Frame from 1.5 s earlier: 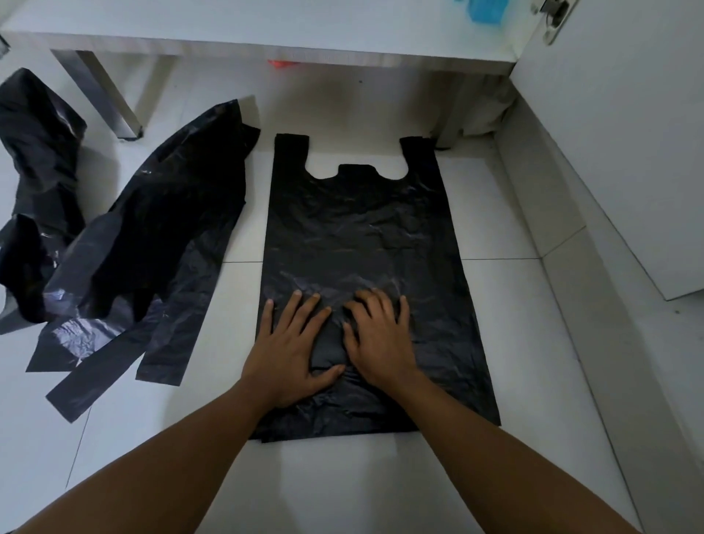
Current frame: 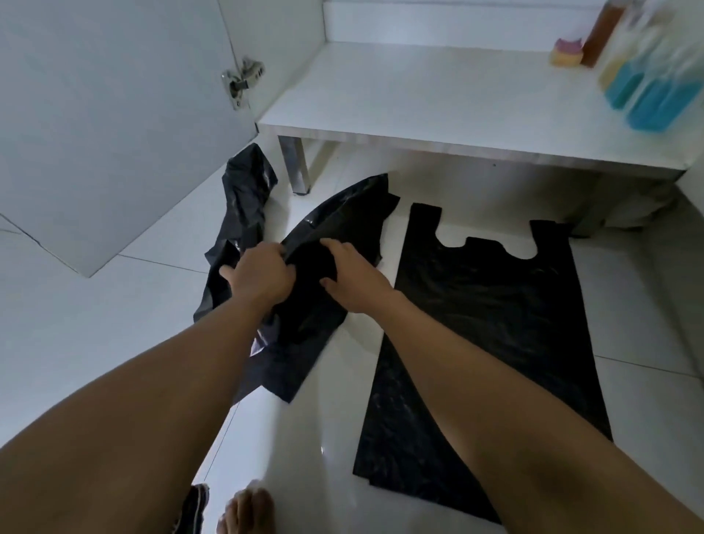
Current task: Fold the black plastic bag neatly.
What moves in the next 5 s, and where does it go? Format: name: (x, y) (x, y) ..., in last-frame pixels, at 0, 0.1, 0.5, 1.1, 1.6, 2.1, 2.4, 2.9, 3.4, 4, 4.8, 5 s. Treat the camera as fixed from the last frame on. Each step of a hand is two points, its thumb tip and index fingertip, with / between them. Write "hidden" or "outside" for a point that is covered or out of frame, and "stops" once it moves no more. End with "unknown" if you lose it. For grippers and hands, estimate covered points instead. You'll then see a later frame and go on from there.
black plastic bag: (313, 275) (314, 272) (306, 245) (292, 171) (295, 177) (324, 80) outside (530, 153) (480, 352) (472, 355) (464, 364) (462, 367)
black plastic bag: hidden hidden hidden hidden (287, 297) (339, 270) stops
left hand: (293, 264)/(288, 264) (310, 247)/(301, 257) (317, 151)/(284, 185) (285, 97)/(289, 27) (266, 62)/(268, 73) outside (422, 39)/outside (453, 125)/(468, 131) (453, 238)/(436, 268) (414, 295)/(416, 272) (429, 305)/(425, 281) (424, 307)/(422, 279)
right hand: (324, 277)/(323, 237) (343, 278)/(339, 232) (343, 252)/(338, 227) (327, 186)/(315, 180) (344, 166)/(338, 141) (372, 101)/(366, 100) outside outside (616, 235)/(566, 268) (579, 258)/(616, 249) (512, 338)/(528, 321) (515, 338)/(536, 326)

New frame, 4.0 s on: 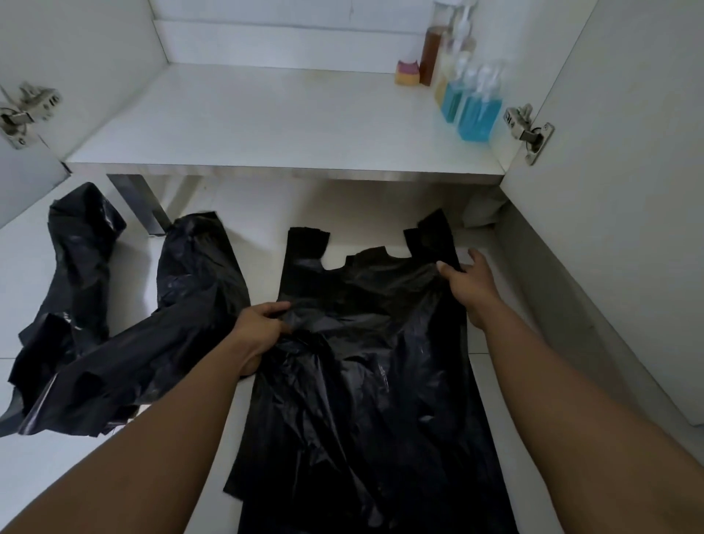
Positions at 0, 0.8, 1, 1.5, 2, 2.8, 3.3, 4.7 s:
black plastic bag: (363, 380) (356, 393) (355, 397) (353, 384) (357, 394) (356, 387) (361, 377) (365, 389)
left hand: (289, 333)/(291, 305) (306, 341)/(302, 313) (302, 344)/(298, 312) (309, 336)/(297, 306) (319, 388)/(297, 341) (323, 307)/(295, 289) (307, 242)/(297, 248) (333, 430)/(321, 386)
right hand: (437, 265)/(468, 251) (393, 357)/(408, 333) (395, 356)/(415, 337) (391, 369)/(415, 348) (391, 384)/(407, 359) (349, 365)/(360, 346) (350, 365)/(363, 346) (361, 417)/(362, 402)

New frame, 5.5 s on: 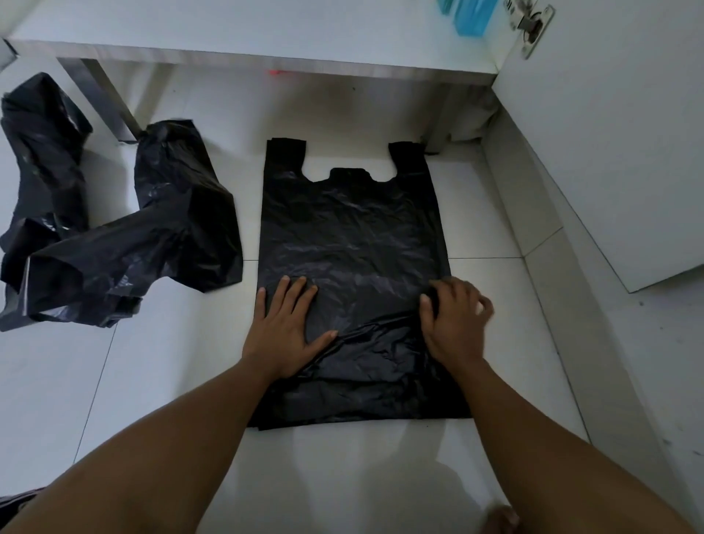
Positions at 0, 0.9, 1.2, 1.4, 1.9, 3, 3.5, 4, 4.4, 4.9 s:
black plastic bag: (154, 235) (154, 235) (154, 235) (154, 235) (166, 215) (242, 109) (352, 220) (363, 279) (358, 290) (360, 285)
left hand: (334, 328)/(313, 284) (343, 345)/(316, 283) (344, 344)/(315, 282) (343, 313)/(313, 280) (157, 224)/(126, 197) (236, 59)/(219, 28) (283, 101)/(317, 119) (294, 220)/(297, 230) (278, 245)/(280, 237) (287, 263)/(274, 235)
right hand: (427, 296)/(432, 287) (386, 290)/(388, 277) (375, 299)/(377, 282) (376, 292)/(379, 282) (217, 243)/(214, 226) outside/(293, 6) (356, 151)/(384, 149) (420, 213)/(410, 229) (432, 225)/(428, 225) (431, 271)/(445, 246)

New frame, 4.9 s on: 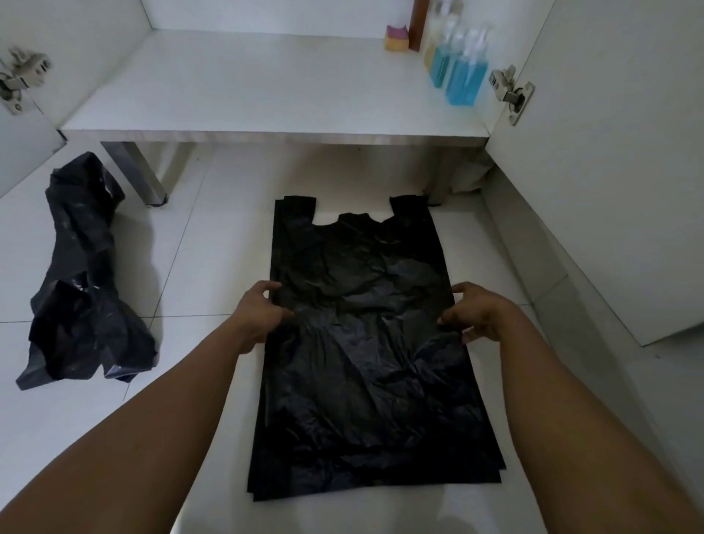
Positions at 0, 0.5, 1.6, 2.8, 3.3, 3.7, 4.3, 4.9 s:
left hand: (296, 316)/(284, 289) (293, 346)/(287, 332) (352, 393)/(321, 329) (350, 386)/(327, 337) (359, 317)/(341, 296) (364, 319)/(342, 290) stops
right hand: (438, 322)/(451, 296) (446, 352)/(457, 340) (469, 338)/(470, 344) (383, 328)/(383, 322) (384, 307)/(389, 318) (408, 236)/(410, 226) (334, 249)/(321, 254) (328, 203)/(322, 193)

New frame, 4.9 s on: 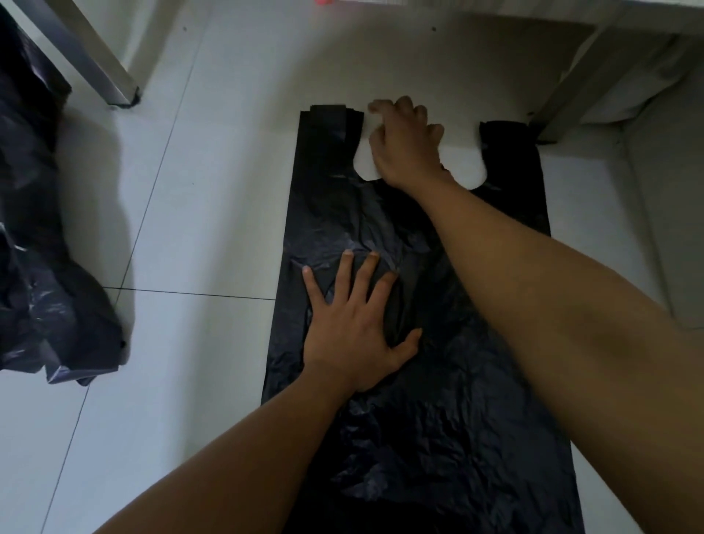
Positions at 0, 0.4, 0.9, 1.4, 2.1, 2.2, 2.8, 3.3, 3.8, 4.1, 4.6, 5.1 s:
black plastic bag: (35, 253) (35, 253) (35, 253) (35, 253) (35, 253) (35, 253) outside (32, 166) (259, 1) (527, 37) (459, 201) (409, 255)
left hand: (420, 327)/(390, 271) (419, 326)/(389, 271) (420, 328)/(391, 270) (395, 308)/(372, 253) (239, 302)/(211, 258) (152, 304)/(118, 271) (29, 393)/(16, 355) outside outside (346, 179)/(350, 150) unknown
right hand: (381, 128)/(373, 108) (401, 163)/(389, 151) (453, 188)/(446, 160) (465, 313)/(470, 273) (419, 257)/(409, 233) (319, 256)/(306, 236) (34, 332)/(24, 311) outside outside unknown

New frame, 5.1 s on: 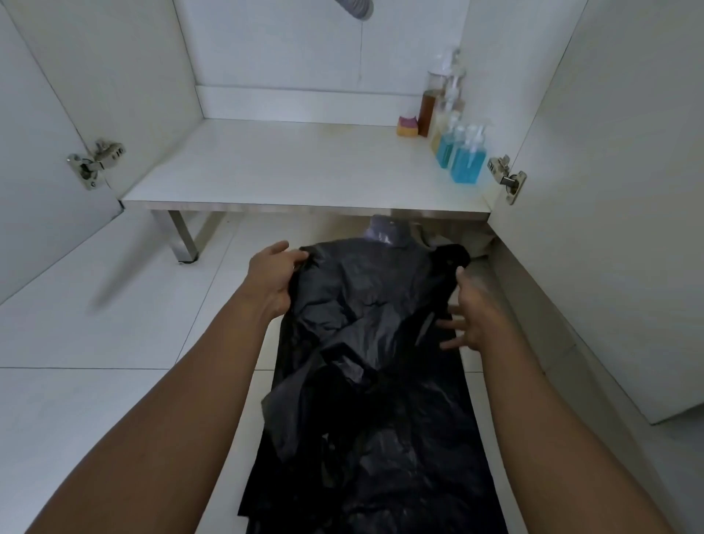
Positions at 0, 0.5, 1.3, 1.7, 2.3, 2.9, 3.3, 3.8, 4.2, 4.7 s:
black plastic bag: (357, 325) (354, 383) (373, 399) (374, 406) (373, 409) (374, 414) (374, 411) (366, 402) stops
left hand: (311, 256)/(295, 244) (315, 301)/(300, 267) (351, 382)/(333, 343) (347, 417)/(328, 352) (358, 427)/(328, 352) (355, 454)/(337, 371) (354, 464)/(339, 374) (361, 441)/(339, 367) (362, 450)/(343, 374) (355, 413)/(342, 372)
right hand: (455, 266)/(445, 290) (401, 345)/(420, 337) (429, 355)/(434, 348) (464, 368)/(481, 338) (456, 370)/(468, 377) (427, 431)/(435, 383) (436, 445)/(445, 374) (383, 372)/(390, 356) (376, 390)/(384, 374) (365, 356)/(369, 349)

